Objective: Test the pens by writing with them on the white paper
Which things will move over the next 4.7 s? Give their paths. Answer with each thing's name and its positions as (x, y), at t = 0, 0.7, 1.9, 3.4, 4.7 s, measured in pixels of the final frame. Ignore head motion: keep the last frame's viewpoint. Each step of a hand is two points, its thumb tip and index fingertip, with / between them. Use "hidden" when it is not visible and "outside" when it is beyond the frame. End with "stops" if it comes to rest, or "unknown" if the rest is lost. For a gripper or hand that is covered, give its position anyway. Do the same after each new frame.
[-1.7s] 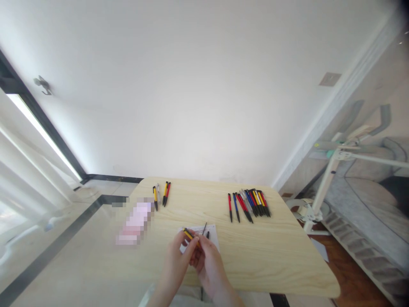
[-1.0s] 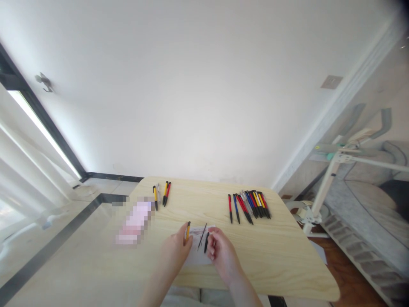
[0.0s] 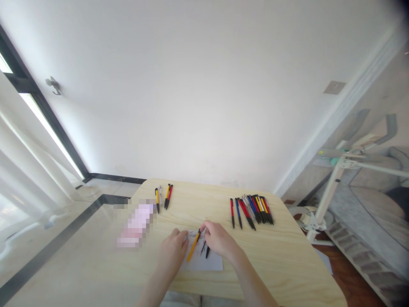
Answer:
yellow pen barrel: (194, 245) (194, 245) (194, 245) (194, 245) (189, 231)
left hand: (185, 240)/(189, 236) (185, 231)/(187, 233) (186, 232)/(190, 233) (198, 229)/(197, 233) (190, 221)/(189, 217)
right hand: (209, 233)/(201, 233) (215, 234)/(215, 236) (222, 245)/(219, 246) (222, 244)/(220, 247) (229, 238)/(225, 235)

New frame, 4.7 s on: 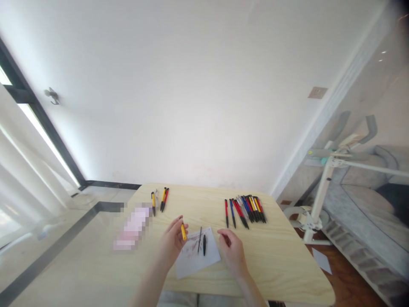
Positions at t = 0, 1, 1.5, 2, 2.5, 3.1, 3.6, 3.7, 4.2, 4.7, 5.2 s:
yellow pen barrel: (183, 231) (187, 232) (179, 229) (177, 231) (174, 234) (181, 235) (183, 236) (182, 236) (182, 235) (171, 231) (170, 232)
thin ink refill: (199, 240) (199, 240) (199, 240) (200, 233) (196, 232) (191, 232) (192, 237) (191, 236) (188, 234) (179, 232) (179, 231)
left hand: (184, 221)/(183, 217) (184, 230)/(183, 229) (173, 226)/(174, 223) (173, 230)/(173, 228) (171, 232)/(171, 228) (179, 233)/(179, 231) (181, 234)/(181, 231) (180, 233)/(180, 232) (180, 234)/(180, 231) (169, 231)/(168, 229) (167, 232)/(166, 230)
right hand: (221, 236)/(218, 233) (196, 236)/(192, 235) (203, 240)/(198, 242) (196, 249)/(197, 252) (193, 250)/(194, 254) (201, 232)/(200, 232) (199, 239)/(197, 238) (200, 239)/(198, 239) (192, 239)/(190, 238) (194, 243)/(192, 238) (193, 246)/(192, 246)

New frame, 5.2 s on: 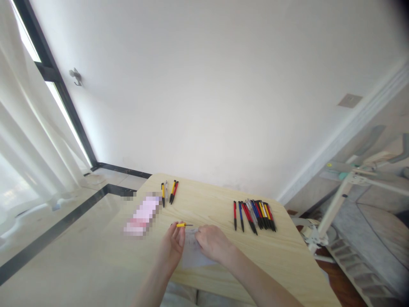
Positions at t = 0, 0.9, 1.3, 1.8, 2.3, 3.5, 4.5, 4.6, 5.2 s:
yellow pen barrel: (180, 225) (187, 228) (186, 227) (188, 228) (189, 229) (185, 227) (192, 227) stops
black pen grip tip: (217, 251) (217, 251) (217, 251) (217, 251) (217, 251) (217, 251) (231, 229) (233, 227) (228, 229)
thin ink refill: (189, 225) (200, 228) (198, 228) (200, 229) (202, 230) (193, 228) (205, 225) (206, 226) (208, 229)
left hand: (178, 225)/(177, 223) (185, 227)/(185, 227) (184, 227)/(184, 227) (186, 227)/(186, 227) (187, 228)/(187, 228) (184, 226)/(184, 225) (189, 227)/(188, 227) stops
right hand: (203, 243)/(201, 243) (215, 224)/(216, 225) (213, 227)/(215, 227) (214, 228)/(216, 228) (213, 233)/(214, 231) (225, 245)/(222, 251) (236, 230)/(235, 226) (240, 228)/(239, 225) (234, 230)/(234, 226)

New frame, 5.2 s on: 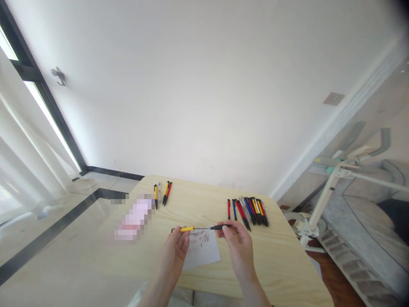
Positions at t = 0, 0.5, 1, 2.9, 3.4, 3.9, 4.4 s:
yellow pen barrel: (185, 229) (191, 229) (189, 236) (186, 249) stops
black pen grip tip: (218, 227) (211, 228) (207, 240) (205, 259) (205, 255) (204, 253) (201, 256)
left hand: (180, 230)/(179, 229) (185, 230)/(184, 229) (188, 234)/(189, 233) (189, 245)/(185, 244) stops
right hand: (225, 227)/(225, 223) (218, 230)/(219, 227) (212, 242)/(211, 243) (211, 268)/(209, 270) (209, 265)/(206, 263) (203, 261)/(202, 258) (204, 259)/(202, 271)

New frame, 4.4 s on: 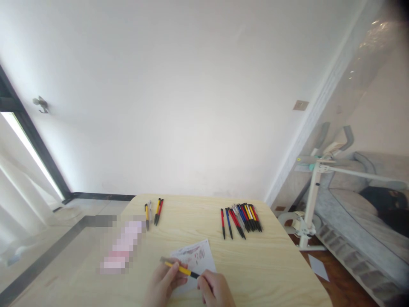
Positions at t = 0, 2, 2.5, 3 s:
red pen with black grip: (223, 223) (218, 223) (216, 230) (214, 236)
right hand: (199, 279)/(199, 292) (221, 222)/(219, 210) (216, 230)/(211, 214) (215, 234)/(211, 218)

